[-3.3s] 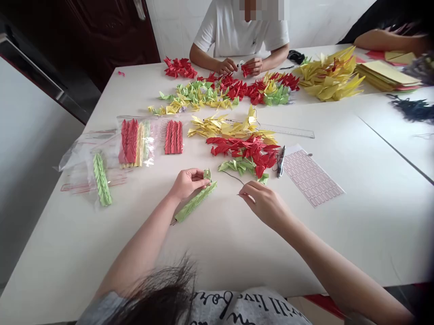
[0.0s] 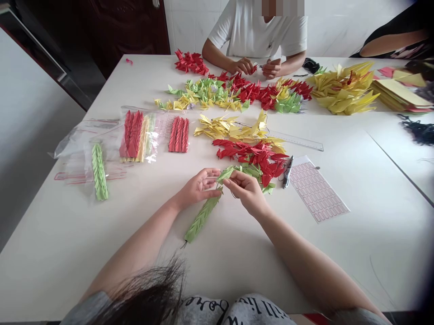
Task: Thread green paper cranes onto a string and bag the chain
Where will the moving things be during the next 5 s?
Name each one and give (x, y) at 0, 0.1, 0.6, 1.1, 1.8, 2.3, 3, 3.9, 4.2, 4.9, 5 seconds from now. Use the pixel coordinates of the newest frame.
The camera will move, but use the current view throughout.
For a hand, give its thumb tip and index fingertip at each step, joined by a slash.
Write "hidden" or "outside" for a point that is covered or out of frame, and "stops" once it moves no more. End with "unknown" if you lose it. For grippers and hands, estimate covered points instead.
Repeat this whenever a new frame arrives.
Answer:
green paper crane chain on string: (205, 211) (207, 207) (200, 206) (192, 207) (193, 206) (194, 205) (194, 207) (198, 211) (201, 209) (196, 206) (197, 207)
left hand: (222, 193)/(222, 173) (224, 198)/(227, 183) (215, 188)/(218, 196) (211, 198)/(222, 199) (214, 175)/(225, 193) (216, 175)/(217, 185) (218, 180)/(215, 175) (218, 181)/(212, 184) (224, 203)/(222, 179) (221, 181)/(218, 186) (220, 181)/(220, 185)
right hand: (223, 180)/(231, 188) (225, 180)/(231, 187) (230, 174)/(236, 182) (225, 178)/(230, 184) (215, 186)/(221, 192) (218, 183)/(219, 181) (221, 180)/(222, 185) (228, 181)/(230, 185) (229, 177)/(231, 183) (222, 182)/(221, 185) (223, 181)/(222, 185)

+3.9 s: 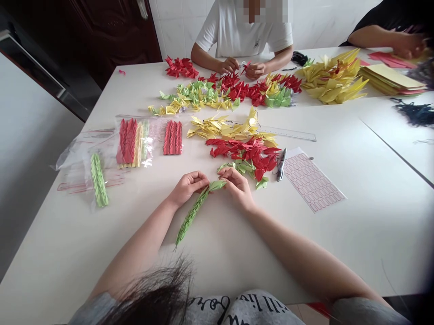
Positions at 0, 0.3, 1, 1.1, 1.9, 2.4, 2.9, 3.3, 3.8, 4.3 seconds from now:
left hand: (211, 179)/(207, 183) (218, 200)/(216, 177) (213, 179)/(212, 184) (213, 179)/(214, 184) (217, 192)/(215, 194) (214, 201)/(209, 204) (217, 200)/(201, 204) (216, 200)/(205, 203) stops

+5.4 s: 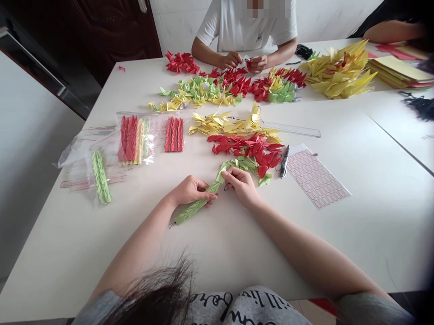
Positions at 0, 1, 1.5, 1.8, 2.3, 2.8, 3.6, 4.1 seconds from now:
green paper crane chain on string: (197, 203) (197, 199) (198, 198) (200, 193) (197, 194) (194, 195) (195, 199) (199, 191)
left hand: (217, 199)/(211, 201) (216, 191)/(211, 195) (218, 191)/(210, 195) (213, 178)/(215, 190) (212, 178)/(214, 190) (205, 172)/(212, 182) (213, 182)/(213, 189) (208, 174)/(213, 189)
right hand: (223, 171)/(228, 182) (224, 172)/(230, 181) (220, 175)/(228, 183) (225, 172)/(222, 166) (222, 173)/(223, 179) (218, 175)/(216, 179) (241, 159)/(241, 174) (241, 159)/(242, 175)

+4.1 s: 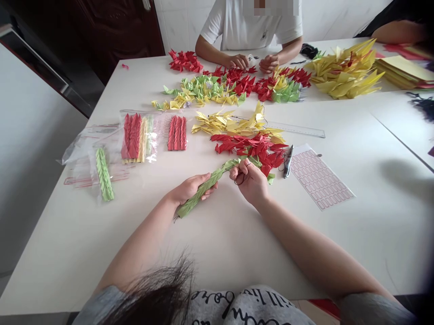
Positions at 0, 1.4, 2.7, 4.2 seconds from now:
left hand: (211, 173)/(216, 188) (220, 187)/(218, 189) (205, 161)/(202, 173) (213, 168)/(219, 168)
right hand: (245, 158)/(246, 174) (223, 173)/(225, 179) (210, 199)/(209, 202) (203, 210)/(202, 212)

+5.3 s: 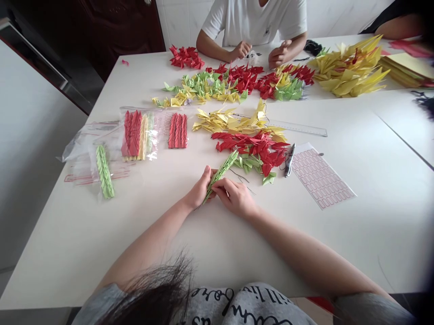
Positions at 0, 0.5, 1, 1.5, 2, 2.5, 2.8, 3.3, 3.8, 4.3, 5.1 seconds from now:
green paper crane chain on string: (220, 175) (219, 178) (219, 183) (217, 187) (213, 181) (200, 169) (202, 170) (205, 172) (208, 175) (210, 179) (207, 182)
left hand: (210, 162)/(222, 181) (221, 176)/(225, 183) (220, 173)/(230, 188) (221, 182)/(223, 198) (217, 177)/(224, 184) (198, 160)/(209, 165) (201, 160)/(212, 167) (206, 162)/(217, 169) (211, 165)/(222, 170) (215, 169)/(223, 177) (148, 152)/(143, 143)
right hand: (216, 187)/(215, 190) (227, 169)/(238, 168) (231, 166)/(232, 168) (231, 175)/(225, 166) (233, 167)/(229, 156) (211, 198)/(201, 195) (214, 191)/(203, 183) (214, 187)/(206, 170) (215, 186)/(209, 167) (223, 177)/(219, 160) (229, 167)/(230, 164)

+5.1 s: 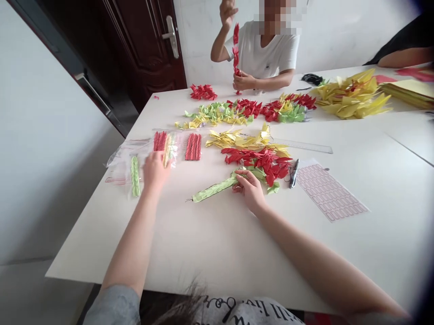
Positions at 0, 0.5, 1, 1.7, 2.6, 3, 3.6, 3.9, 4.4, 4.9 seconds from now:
green paper crane chain on string: (216, 188) (217, 190) (224, 184) (245, 188) (247, 217) (250, 216) (249, 215) (238, 208) (235, 208) (233, 204)
clear zip bag with a green crane chain: (135, 176) (139, 181) (165, 209) (184, 192) (183, 190) (182, 191) stops
left hand: (170, 161)/(167, 154) (139, 189)/(137, 179) (164, 211)/(167, 194) (192, 198)/(199, 189) (210, 198)/(206, 198) (204, 197)/(203, 200) (203, 195)/(204, 199) (203, 199)/(206, 200) (204, 198)/(205, 200) (201, 197)/(203, 199)
right hand: (235, 175)/(237, 174) (236, 175)/(236, 176) (247, 170)/(247, 169) (273, 182)/(270, 182) (265, 229)/(262, 223) (266, 228)/(264, 222) (265, 227)/(263, 222) (255, 220)/(253, 215) (255, 215)/(250, 209) (254, 210)/(249, 204)

